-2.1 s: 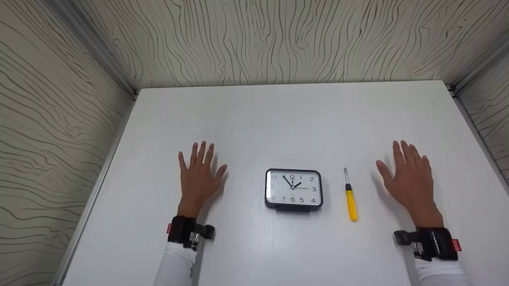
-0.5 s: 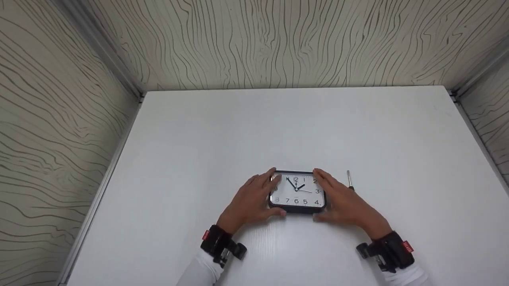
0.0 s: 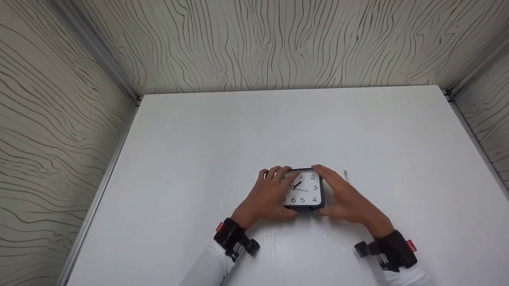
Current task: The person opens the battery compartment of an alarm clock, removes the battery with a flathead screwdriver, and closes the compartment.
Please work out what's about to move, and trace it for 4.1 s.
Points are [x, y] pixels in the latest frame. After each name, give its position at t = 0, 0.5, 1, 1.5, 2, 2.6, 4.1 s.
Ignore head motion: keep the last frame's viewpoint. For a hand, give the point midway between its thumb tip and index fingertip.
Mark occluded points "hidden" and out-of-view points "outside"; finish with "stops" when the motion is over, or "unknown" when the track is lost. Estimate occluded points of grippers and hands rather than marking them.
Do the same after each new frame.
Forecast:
black rectangular alarm clock: [297, 189] [308, 183] [307, 183] [297, 192] [296, 198] stops
yellow-handled flathead screwdriver: [347, 178] [347, 178] [347, 178] [347, 178] [347, 178] [347, 178] [348, 197]
black battery compartment cover: hidden hidden hidden [299, 200] [298, 203] [297, 202] [377, 190]
left hand: [305, 199] [308, 194] [311, 187] [286, 194] [282, 202] [290, 202] [290, 202]

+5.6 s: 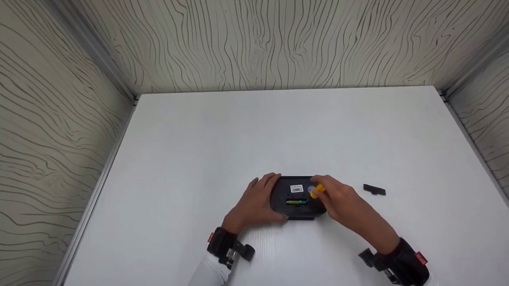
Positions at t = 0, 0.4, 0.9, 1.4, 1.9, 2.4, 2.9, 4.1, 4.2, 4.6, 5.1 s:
yellow-handled flathead screwdriver: [316, 192] [336, 198] [348, 198] [350, 193] stops
black battery compartment cover: [375, 190] [375, 190] [375, 190] [375, 190] [375, 190] [375, 190] [375, 190] [301, 197] [296, 200] stops
green battery: [297, 202] [297, 201] [297, 202] [297, 202] [279, 198] [259, 195] [239, 191] [234, 204] stops
left hand: [290, 202] [289, 200] [289, 201] [291, 202] [311, 221] [304, 207] [244, 199] [292, 204] stops
right hand: [320, 197] [347, 204] [358, 212] [355, 203] [381, 179] [379, 181] [381, 184] [324, 207] [313, 211] [303, 212] [303, 211]

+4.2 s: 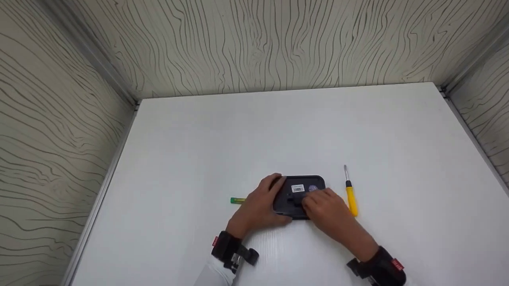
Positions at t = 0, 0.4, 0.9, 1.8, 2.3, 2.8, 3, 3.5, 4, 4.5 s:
black rectangular alarm clock: [299, 196] [299, 196] [298, 196] [298, 196] [300, 197] [306, 183] [311, 186] [312, 188] [305, 194] [300, 196]
left hand: [294, 203] [294, 203] [293, 203] [293, 203] [294, 204] [306, 192] [309, 194] [315, 193] [289, 199] [285, 203]
right hand: [314, 210] [304, 211] [305, 211] [303, 210] [319, 205] [328, 194] [323, 198] [320, 203] [324, 204] [318, 202]

